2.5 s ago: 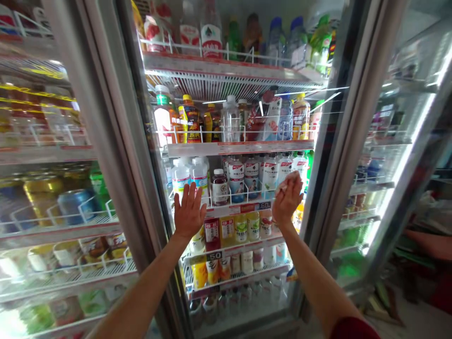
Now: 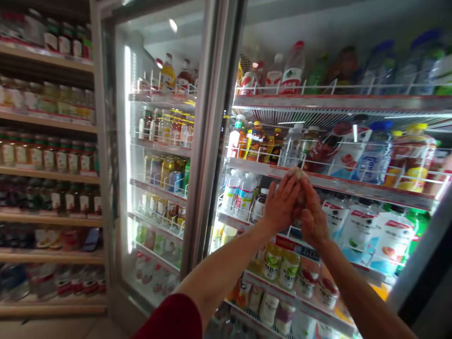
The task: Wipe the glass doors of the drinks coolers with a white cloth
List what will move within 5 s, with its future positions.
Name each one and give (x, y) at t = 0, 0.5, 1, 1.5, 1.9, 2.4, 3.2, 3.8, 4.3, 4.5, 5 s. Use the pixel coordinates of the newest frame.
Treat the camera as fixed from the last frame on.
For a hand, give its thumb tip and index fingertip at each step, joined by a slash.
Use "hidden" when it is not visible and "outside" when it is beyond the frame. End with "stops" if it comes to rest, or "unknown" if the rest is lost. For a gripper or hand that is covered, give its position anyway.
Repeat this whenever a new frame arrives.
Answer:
white cloth: (297, 186) (238, 157) (246, 146) (296, 143) (292, 131) (318, 139) (259, 134) (294, 172) (310, 200) (247, 150) (247, 139)
left hand: (305, 206)/(304, 184) (248, 166)/(242, 151) (258, 159)/(252, 142) (297, 160)/(306, 143) (297, 145)/(301, 128) (307, 153)/(313, 138) (266, 148)/(265, 131) (283, 183)/(295, 171) (291, 200)/(310, 196) (259, 172)/(263, 156) (262, 162)/(264, 146)

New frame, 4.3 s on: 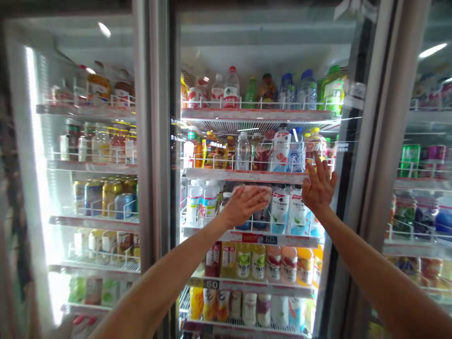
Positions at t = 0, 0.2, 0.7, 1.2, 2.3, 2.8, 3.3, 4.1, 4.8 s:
white cloth: (257, 195) (197, 160) (196, 150) (228, 141) (252, 183) (212, 194) (204, 189) (238, 152) (249, 144)
left hand: (244, 199)/(257, 192) (212, 178)/(213, 164) (214, 170)/(213, 155) (233, 158)/(238, 145) (243, 190)/(255, 182) (216, 208)/(223, 197) (216, 208)/(219, 195) (235, 167)/(243, 159) (247, 159)/(254, 147)

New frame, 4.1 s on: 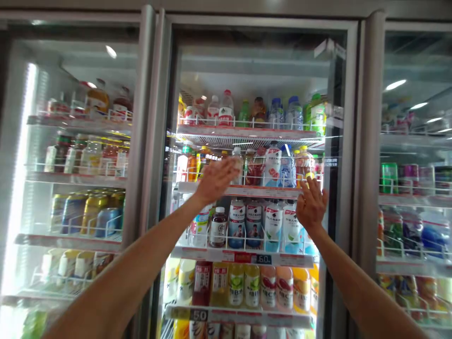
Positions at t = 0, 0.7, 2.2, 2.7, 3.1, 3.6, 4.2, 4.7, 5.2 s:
white cloth: (231, 167) (242, 159) (225, 243) (203, 189) (210, 200) (184, 171) (250, 194) (259, 187) (243, 169)
left hand: (227, 181)/(236, 174) (240, 174)/(246, 162) (216, 244)/(231, 241) (203, 206)/(212, 195) (205, 214)/(215, 206) (197, 192)/(199, 178) (236, 196)/(249, 189) (247, 191)/(261, 186) (237, 184)/(247, 175)

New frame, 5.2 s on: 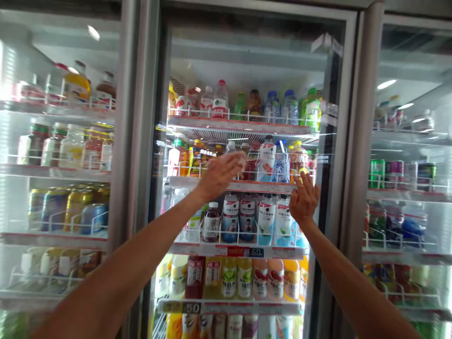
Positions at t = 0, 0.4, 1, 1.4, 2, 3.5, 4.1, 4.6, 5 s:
white cloth: (237, 163) (241, 176) (192, 154) (202, 162) (232, 168) (287, 161) (244, 177) (249, 188) (247, 198)
left hand: (230, 177)/(241, 168) (231, 186)/(242, 178) (207, 174)/(209, 158) (212, 184)/(216, 168) (210, 182)/(207, 163) (210, 189)/(209, 170) (209, 193)/(207, 175) (208, 201)/(206, 183) (208, 216)/(205, 199)
right hand: (295, 190)/(294, 176) (294, 190)/(294, 176) (295, 190)/(294, 176) (295, 190)/(294, 176) (221, 182)/(222, 164) (276, 175)/(277, 165) (250, 187)/(248, 170) (256, 198)/(256, 181) (253, 209)/(253, 193)

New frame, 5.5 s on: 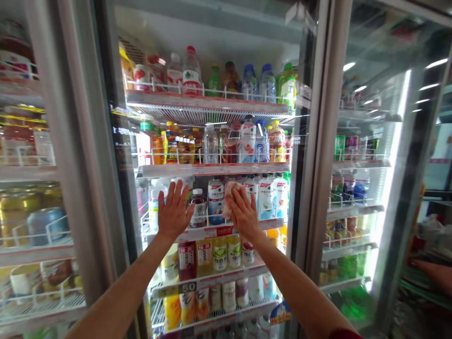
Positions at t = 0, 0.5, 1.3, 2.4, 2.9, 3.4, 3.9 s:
white cloth: (232, 195) (256, 192) (222, 214) (273, 205) (289, 205) (281, 190) (245, 193)
left hand: (194, 203)/(189, 186) (194, 204)/(189, 186) (195, 204)/(189, 185) (187, 229)/(186, 212) (190, 231)/(184, 215) (190, 231)/(185, 215) (188, 221)/(187, 204)
right hand: (241, 206)/(238, 192) (253, 205)/(254, 191) (232, 224)/(225, 214) (255, 218)/(257, 204) (271, 218)/(277, 204) (274, 206)/(279, 192) (254, 202)/(250, 188)

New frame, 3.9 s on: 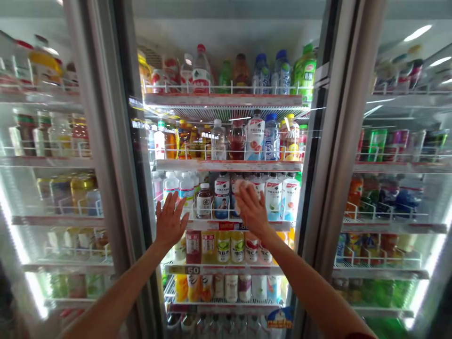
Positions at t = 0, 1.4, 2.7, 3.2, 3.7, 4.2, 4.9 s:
white cloth: (242, 191) (251, 158) (207, 152) (216, 159) (225, 156) (278, 157) (223, 186)
left hand: (187, 212)/(185, 196) (180, 195)/(174, 179) (186, 169)/(179, 151) (182, 172)/(178, 155) (178, 182)/(170, 164) (178, 182)/(171, 164) (179, 194)/(170, 178)
right hand: (252, 201)/(248, 187) (251, 173)/(248, 159) (219, 163)/(206, 148) (225, 170)/(215, 155) (227, 171)/(220, 156) (259, 172)/(263, 155) (228, 199)/(224, 185)

